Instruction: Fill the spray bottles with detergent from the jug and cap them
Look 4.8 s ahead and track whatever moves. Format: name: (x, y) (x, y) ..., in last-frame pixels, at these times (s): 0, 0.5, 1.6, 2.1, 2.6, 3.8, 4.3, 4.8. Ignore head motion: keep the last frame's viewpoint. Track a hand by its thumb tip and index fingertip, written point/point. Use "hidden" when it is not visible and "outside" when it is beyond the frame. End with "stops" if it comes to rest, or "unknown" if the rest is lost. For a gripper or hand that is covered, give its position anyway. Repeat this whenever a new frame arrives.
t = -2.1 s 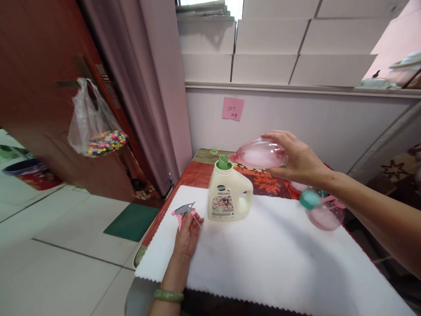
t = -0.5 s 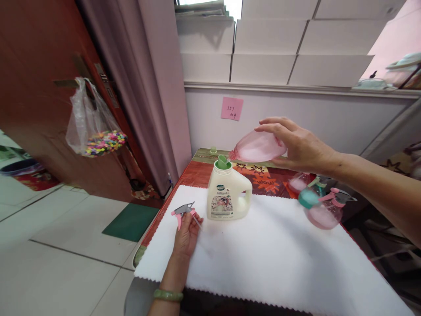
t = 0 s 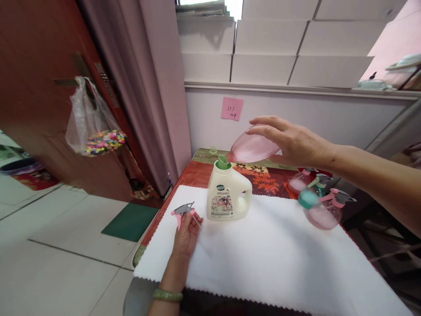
translucent pink bottle: (254, 147) (245, 146) (263, 174) (277, 236) (282, 243) (284, 236) (283, 244) (276, 243)
pink and grey spray head: (184, 210) (184, 209) (183, 213) (192, 203) (214, 203) (248, 202) (255, 199) (246, 201)
left hand: (189, 212)/(192, 210) (189, 212)/(192, 211) (184, 209)/(190, 212) (192, 194)/(197, 197) (215, 194)/(215, 197) (258, 204)/(259, 204) (266, 206)/(268, 202) (257, 208)/(259, 204)
right hand: (266, 152)/(245, 135) (259, 149)/(232, 144) (261, 190)/(270, 162) (281, 254)/(283, 221) (284, 262)/(286, 227) (271, 244)/(299, 240) (293, 222)/(266, 246) (278, 266)/(279, 231)

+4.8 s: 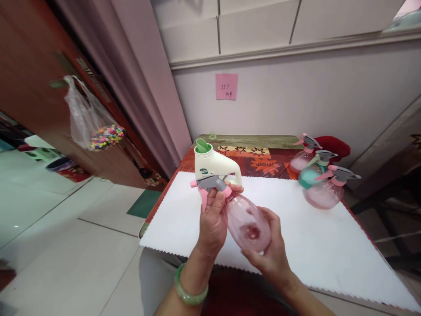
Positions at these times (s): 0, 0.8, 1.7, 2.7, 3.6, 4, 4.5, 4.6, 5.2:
translucent pink bottle: (248, 223) (214, 240) (184, 167) stops
pink and grey spray head: (210, 184) (182, 201) hidden hidden (230, 158) (230, 158) (230, 158) (230, 158) hidden
translucent pink bottle: (324, 193) (324, 193) (324, 193) (324, 193) (324, 193) (324, 193) (325, 190) (324, 190) (259, 195)
pink and grey spray head: (342, 175) (342, 175) (342, 175) (342, 175) (342, 175) (342, 175) (346, 173) (348, 166) (234, 155)
left hand: (222, 191)/(228, 187) (203, 220)/(207, 211) (196, 167)/(198, 161) (191, 205)/(177, 196) (193, 202)/(178, 192) (195, 201)/(178, 190) (193, 198)/(176, 192) (198, 196)/(183, 188) (248, 157)/(254, 159)
right hand: (245, 243)/(257, 211) (250, 220)/(241, 233) (268, 224)/(271, 225) (273, 225)/(274, 227) (273, 220)/(272, 224) (316, 195)/(353, 196) (312, 191)/(340, 190) (311, 194)/(338, 183) (254, 219)/(269, 176)

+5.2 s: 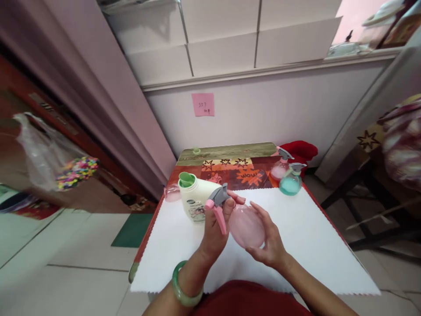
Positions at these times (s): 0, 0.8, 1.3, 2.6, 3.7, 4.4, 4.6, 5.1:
translucent pink bottle: (246, 226) (231, 232) (235, 238) (232, 229) (226, 179) (216, 174) (216, 173) (218, 171)
pink and grey spray head: (218, 200) (185, 208) (201, 194) (199, 193) (157, 235) (160, 237) stops
left hand: (231, 199)/(237, 197) (197, 201)/(211, 207) (204, 204)/(220, 205) (200, 198)/(213, 206) (159, 235)/(165, 237) (162, 237)/(166, 236) (164, 236)/(168, 232) (165, 237)/(169, 237)
right hand: (244, 252)/(252, 204) (223, 258)/(237, 215) (253, 244)/(220, 233) (231, 256)/(241, 217) (223, 197)/(232, 164) (216, 190)/(220, 158) (215, 189)/(218, 156) (219, 185)/(218, 153)

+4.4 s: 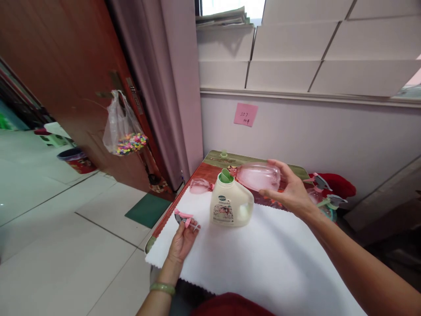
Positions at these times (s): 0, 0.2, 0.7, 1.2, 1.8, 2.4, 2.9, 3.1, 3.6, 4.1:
translucent pink bottle: (257, 177) (257, 176) (261, 174) (265, 171) (268, 169) (269, 166) (268, 164) (267, 163) (264, 162) (263, 161)
right hand: (260, 191)/(267, 163) (259, 190)/(266, 161) (264, 187)/(269, 158) (269, 185)/(272, 154) (272, 182)/(274, 150) (275, 179)/(275, 148) (274, 178)/(273, 145) (274, 178)/(272, 144) (273, 176)/(267, 144) (272, 175)/(265, 143)

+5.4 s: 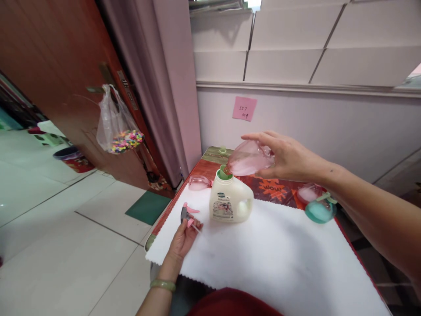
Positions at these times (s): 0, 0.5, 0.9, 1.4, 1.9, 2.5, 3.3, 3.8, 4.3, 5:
translucent pink bottle: (251, 159) (268, 200) (275, 224) (253, 227) (253, 230) (253, 235) (249, 241) (247, 238) (248, 239) (248, 244)
pink and grey spray head: (187, 214) (176, 206) (182, 188) (215, 189) (212, 191) (212, 190) (219, 195) (215, 188) (218, 191) (218, 191)
left hand: (186, 218)/(191, 218) (173, 206)/(181, 207) (179, 189)/(187, 189) (214, 196)/(220, 196) (213, 194)/(220, 194) (213, 195)/(221, 196) (220, 202)/(235, 209) (214, 195)/(224, 199) (217, 199)/(235, 203) (216, 201)/(232, 203)
right hand: (258, 171)/(242, 140) (276, 206)/(266, 187) (284, 240)/(282, 205) (252, 249)/(263, 212) (247, 240)/(268, 238) (246, 239)/(262, 245) (258, 219)/(234, 238) (235, 268)/(259, 221) (263, 223)/(229, 253) (260, 228)/(230, 244)

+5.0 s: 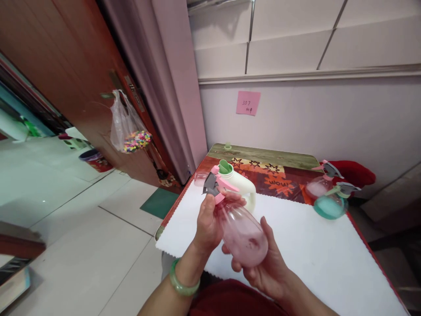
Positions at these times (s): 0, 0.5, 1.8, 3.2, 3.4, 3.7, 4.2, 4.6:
translucent pink bottle: (244, 234) (238, 233) (175, 206) (203, 178) stops
pink and grey spray head: (213, 183) (208, 184) (192, 189) hidden hidden hidden hidden hidden
teal spray bottle: (332, 204) (332, 204) (332, 204) (332, 204) (332, 204) (332, 204) (333, 199) (340, 205)
left hand: (210, 193)/(228, 196) (207, 193)/(220, 195) (182, 213)/(174, 197) (209, 180)/(202, 167) (210, 178)/(201, 166) (201, 172)/(192, 168) (186, 196)/(181, 194) (206, 210)/(204, 205)
right hand: (256, 220)/(228, 234) (250, 230)/(231, 226) (244, 238)/(245, 233) (256, 238)/(257, 235) (257, 237)/(257, 234) (267, 228)/(269, 221) (317, 200)/(346, 201) (322, 208)/(353, 203)

